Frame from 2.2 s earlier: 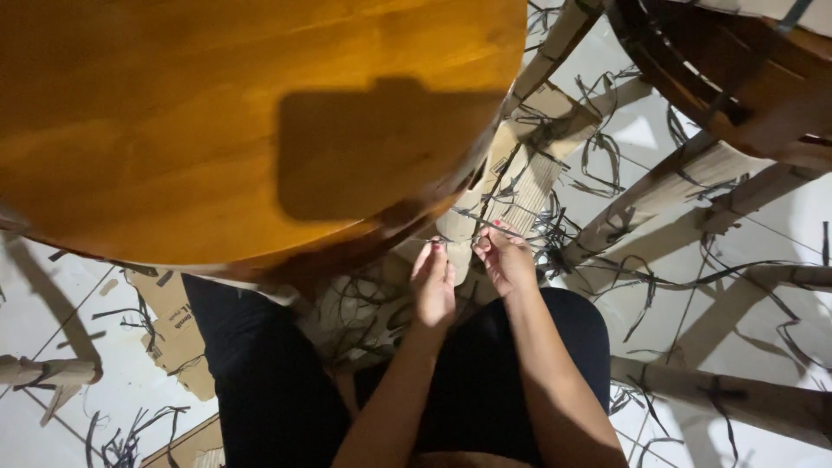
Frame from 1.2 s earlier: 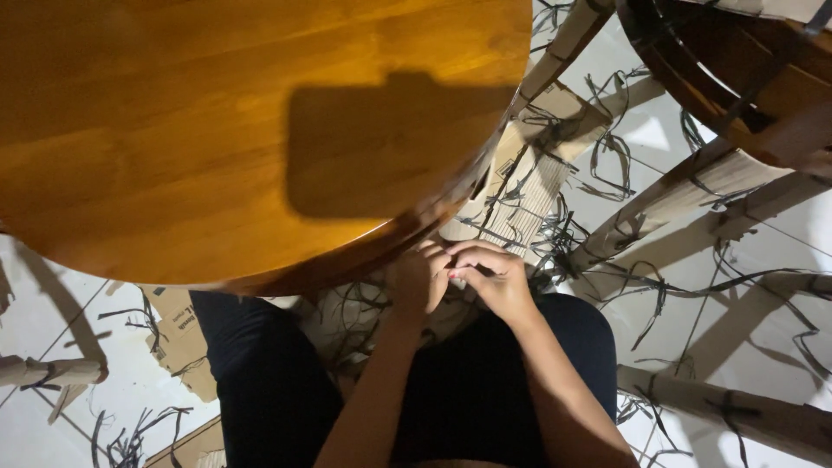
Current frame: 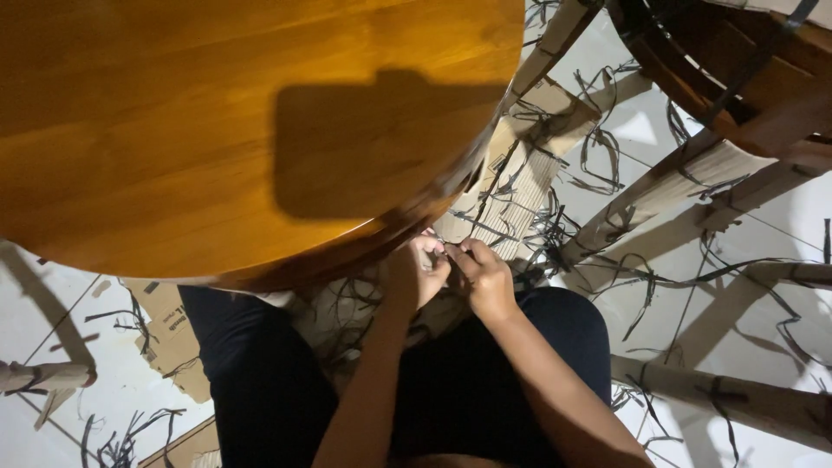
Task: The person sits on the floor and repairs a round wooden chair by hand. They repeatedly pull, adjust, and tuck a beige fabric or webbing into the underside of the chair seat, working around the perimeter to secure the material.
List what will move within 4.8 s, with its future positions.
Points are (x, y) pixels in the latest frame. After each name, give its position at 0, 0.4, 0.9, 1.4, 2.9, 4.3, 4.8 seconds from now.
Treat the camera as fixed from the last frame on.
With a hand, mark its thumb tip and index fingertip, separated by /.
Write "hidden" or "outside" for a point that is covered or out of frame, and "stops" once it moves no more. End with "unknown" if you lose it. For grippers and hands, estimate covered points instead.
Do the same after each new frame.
thin black plastic tie string: hidden hidden hidden hidden (429, 260) (515, 216) (473, 236)
left hand: (443, 255)/(438, 250) (447, 249)/(441, 242) (447, 261)/(427, 247) (432, 247)/(422, 250) (373, 287)/(379, 285) (399, 263)/(395, 265) (425, 244)/(418, 245)
right hand: (456, 260)/(450, 250) (463, 259)/(453, 250) (454, 251)/(450, 254) (477, 244)/(472, 247) (437, 254)/(434, 273) (534, 222)/(531, 216) (460, 222)/(456, 223)

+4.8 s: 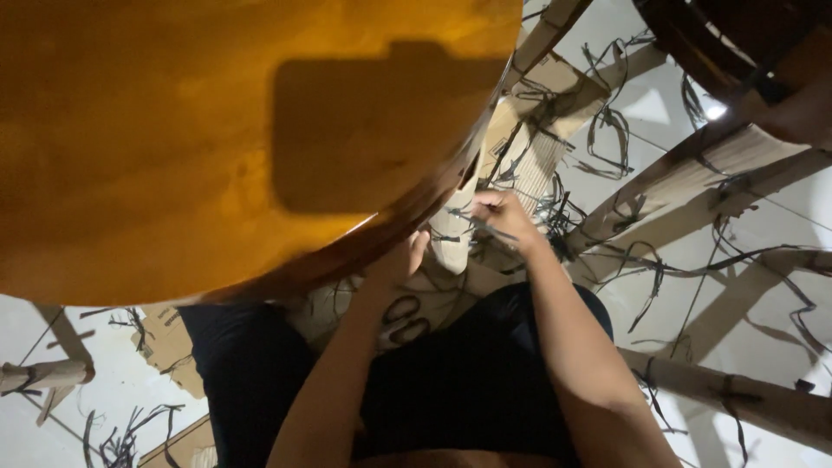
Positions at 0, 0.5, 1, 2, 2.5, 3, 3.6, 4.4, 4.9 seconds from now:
thin black plastic tie string: (478, 224) (468, 234) (466, 239) (459, 264) (456, 260) (451, 266) (450, 268) (455, 267) (455, 261)
left hand: (429, 232)/(421, 233) (422, 224)/(414, 234) (416, 242)/(409, 253) (448, 270)/(459, 263) (450, 263)/(454, 264) (447, 264)/(446, 263) (455, 271)/(449, 275) (453, 272)/(446, 276) (435, 267)/(429, 268)
right hand: (465, 209)/(461, 210) (457, 219)/(450, 218) (442, 233)/(442, 224) (461, 280)/(458, 276) (456, 260)/(458, 258) (463, 262)/(458, 260) (449, 260)/(456, 265) (468, 258)/(471, 266) (479, 239)/(481, 246)

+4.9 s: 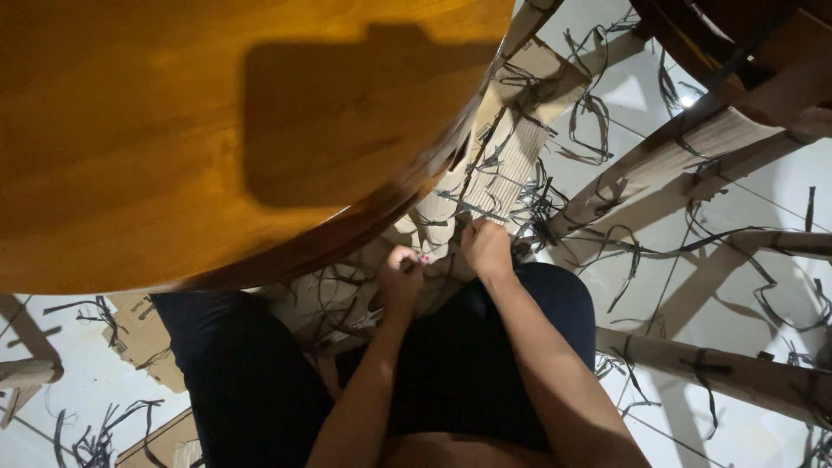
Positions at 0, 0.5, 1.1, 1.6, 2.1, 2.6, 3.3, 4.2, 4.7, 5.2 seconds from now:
left hand: (424, 260)/(418, 261) (429, 259)/(430, 247) (437, 247)/(439, 247) (428, 251)/(439, 263) (439, 250)/(438, 247) (450, 248)/(443, 244) (448, 250)/(441, 246) (451, 255)/(444, 250) (442, 252)/(441, 247) (446, 246)/(442, 244)
right hand: (468, 230)/(470, 238) (471, 222)/(469, 225) (455, 249)/(457, 244) (458, 248)/(461, 253) (460, 246)/(456, 247) (454, 266)/(450, 266) (463, 251)/(463, 249) (457, 246)/(449, 243) stops

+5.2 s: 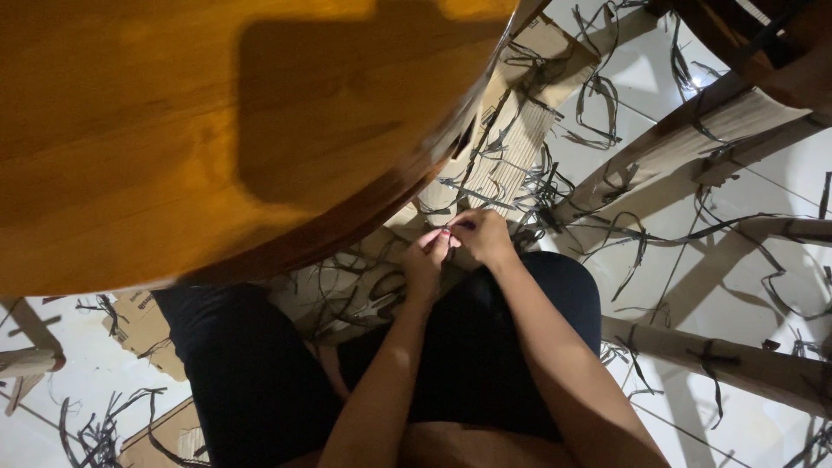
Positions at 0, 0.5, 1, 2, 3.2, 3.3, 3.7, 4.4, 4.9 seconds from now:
thin black plastic tie string: (447, 230) (449, 236) (448, 233) (450, 228) (463, 243) (457, 250) hidden hidden hidden
left hand: (449, 229)/(445, 228) (448, 234)/(442, 230) (443, 235)/(438, 231) (439, 228)/(440, 235) (415, 298)/(405, 282) (394, 305)/(390, 286) (336, 314)/(337, 296) (328, 314)/(331, 304) (334, 283)/(340, 308)
right hand: (454, 231)/(450, 227) (452, 244)/(454, 241) (458, 237)/(456, 238) (456, 236)/(461, 226) (474, 263)/(477, 258) (468, 268)/(471, 261) (457, 271)/(470, 266) (386, 281)/(390, 269) (396, 330)/(407, 315)

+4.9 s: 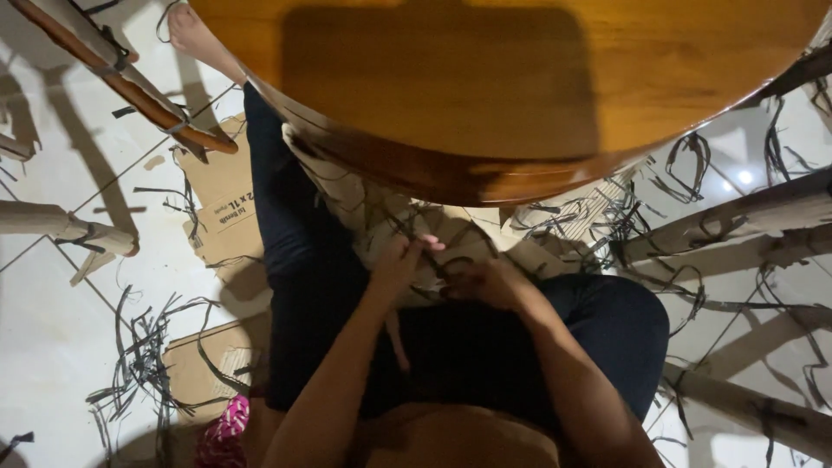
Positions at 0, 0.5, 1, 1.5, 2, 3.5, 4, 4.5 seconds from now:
shiny grey-black plastic strip: (426, 250) (464, 258) (438, 251) (451, 238) (421, 232) (432, 236) (442, 254) (475, 240)
left hand: (425, 229)/(421, 254) (479, 297)/(480, 311) (448, 252)/(453, 262) (407, 224)/(420, 230) (405, 224)/(412, 224) (433, 258)/(435, 254) (420, 233)/(411, 230) (426, 252)/(428, 254)
right hand: (452, 295)/(463, 286) (472, 252)/(473, 252) (468, 261)/(462, 262) (486, 230)/(494, 214) (454, 274)/(447, 266) (468, 259)/(459, 252) (439, 292)/(435, 272) (476, 242)/(459, 248)

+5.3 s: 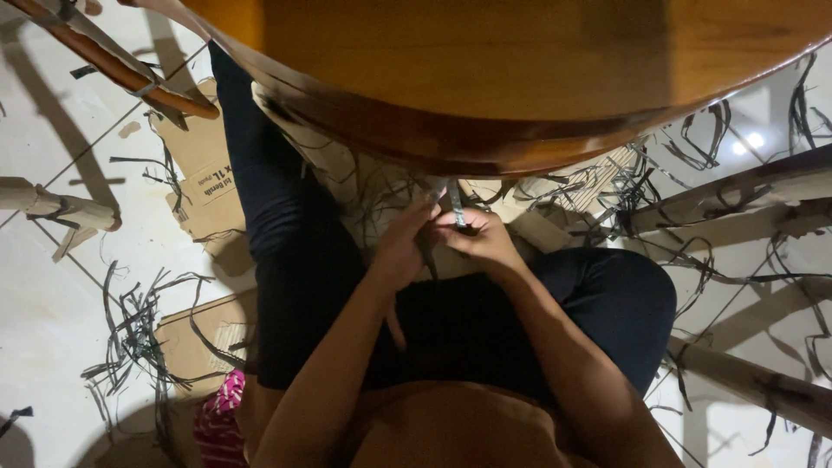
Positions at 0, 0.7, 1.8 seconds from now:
left hand: (437, 200)/(441, 196) (450, 220)/(444, 209) (454, 223)/(451, 216)
right hand: (431, 237)/(432, 225) (455, 219)/(454, 215) (462, 223)/(470, 219)

